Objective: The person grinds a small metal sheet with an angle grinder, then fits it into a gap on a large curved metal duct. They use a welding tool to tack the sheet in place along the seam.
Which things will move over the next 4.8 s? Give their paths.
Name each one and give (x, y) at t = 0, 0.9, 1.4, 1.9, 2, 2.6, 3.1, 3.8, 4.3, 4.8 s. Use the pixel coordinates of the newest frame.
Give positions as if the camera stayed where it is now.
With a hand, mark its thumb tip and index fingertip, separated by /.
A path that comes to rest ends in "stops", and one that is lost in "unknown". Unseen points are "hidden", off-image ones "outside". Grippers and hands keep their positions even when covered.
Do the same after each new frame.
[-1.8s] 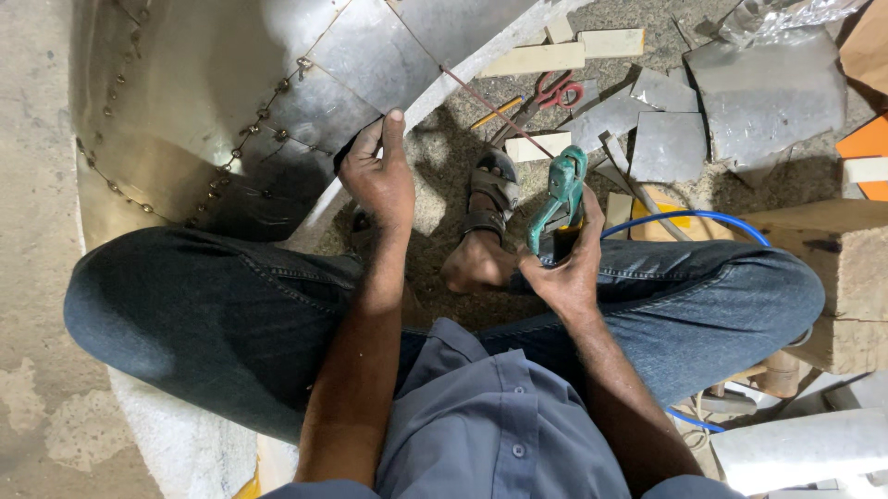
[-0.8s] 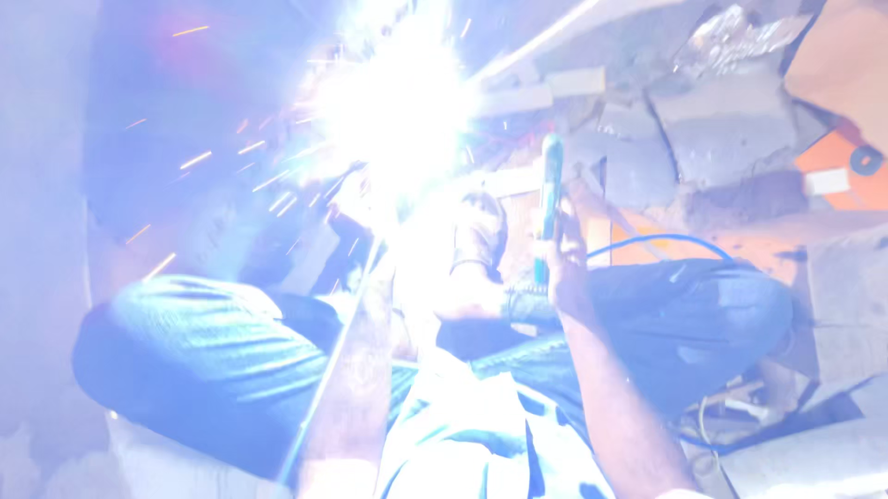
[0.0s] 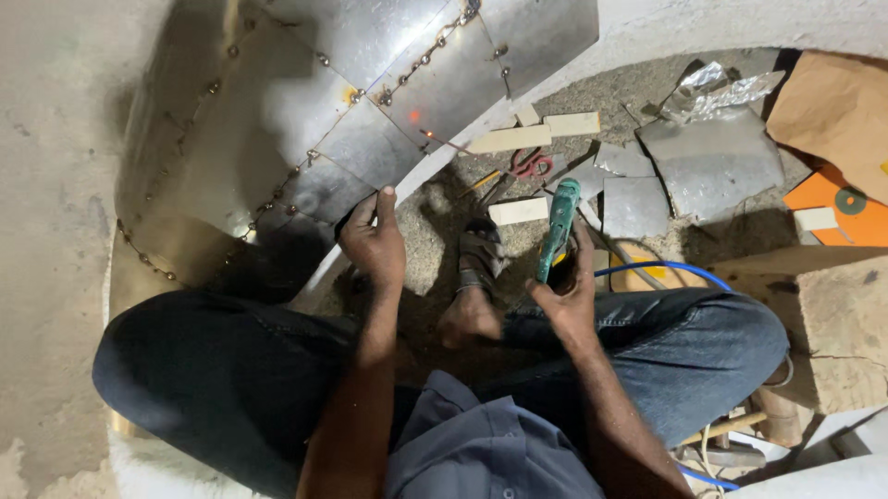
green welding electrode holder with rod: (561, 226) (544, 226) (545, 226) (543, 226) (544, 226) (544, 227) (542, 232) (553, 235) (539, 235) (539, 233)
right hand: (532, 283)/(574, 217) (525, 284)/(556, 222) (525, 284)/(557, 220) (525, 283)/(556, 219) (524, 284)/(556, 220) (522, 283)/(557, 221) (518, 286)/(557, 227) (522, 287)/(563, 232) (516, 286)/(554, 229) (511, 285)/(555, 227)

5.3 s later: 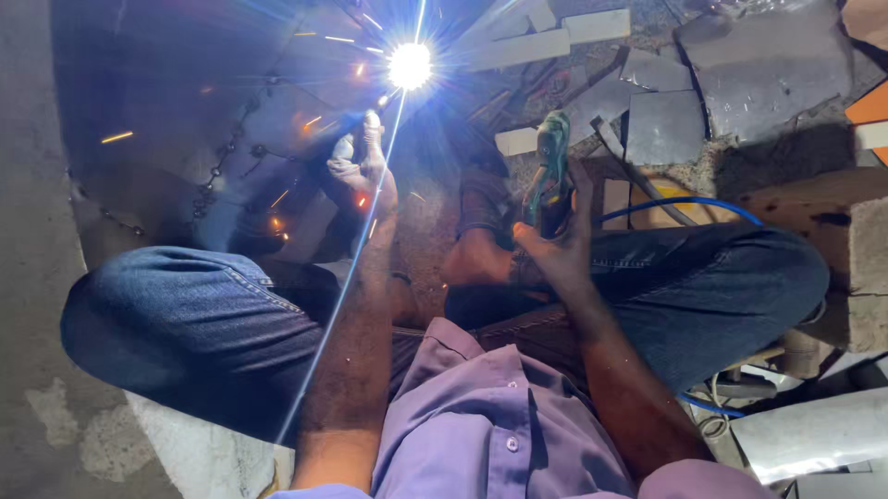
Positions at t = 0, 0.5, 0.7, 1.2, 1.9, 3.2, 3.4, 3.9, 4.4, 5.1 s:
green welding electrode holder with rod: (551, 166) (565, 166) (556, 167) (548, 167) (569, 164) (534, 165) (532, 167) (576, 170) (610, 171) (518, 243)
left hand: (370, 117)/(377, 117) (370, 121)/(376, 120) (371, 120)/(377, 119) (369, 118)/(374, 116) (369, 120)/(374, 118) (353, 129)/(372, 126) (347, 134)/(371, 126) (350, 139)/(361, 126) (357, 137)/(361, 128) (359, 135)/(359, 136)
right hand: (519, 230)/(565, 161) (529, 228)/(581, 161) (526, 229)/(576, 162) (522, 227)/(566, 158) (530, 227)/(582, 157) (494, 231)/(558, 158) (489, 234)/(551, 160) (524, 236)/(593, 164) (564, 222)/(626, 162) (481, 289)/(533, 226)

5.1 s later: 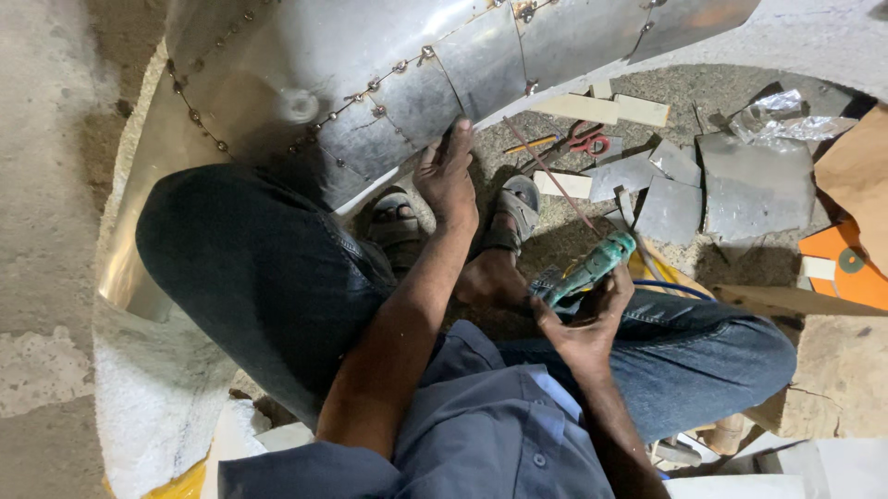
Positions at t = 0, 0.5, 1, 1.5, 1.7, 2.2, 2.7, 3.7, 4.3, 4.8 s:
green welding electrode holder with rod: (590, 269) (523, 259) (538, 254) (525, 249) (523, 246) (518, 239) (518, 237) (558, 244) (679, 251) (650, 222)
left hand: (459, 131)/(456, 132) (463, 129)/(461, 128) (467, 130)/(460, 130) (464, 128)/(460, 128) (464, 129)/(461, 127) (464, 130)/(456, 129) (471, 130)/(459, 132) (474, 131)/(469, 128) (462, 138)/(456, 138) (432, 141)/(437, 132)
right hand: (536, 302)/(612, 257) (508, 288)/(558, 253) (512, 284)/(567, 250) (502, 280)/(551, 240) (503, 277)/(549, 236) (498, 269)/(545, 227) (497, 268)/(544, 225) (508, 272)/(584, 238) (678, 246)/(694, 243) (668, 218)/(668, 214)

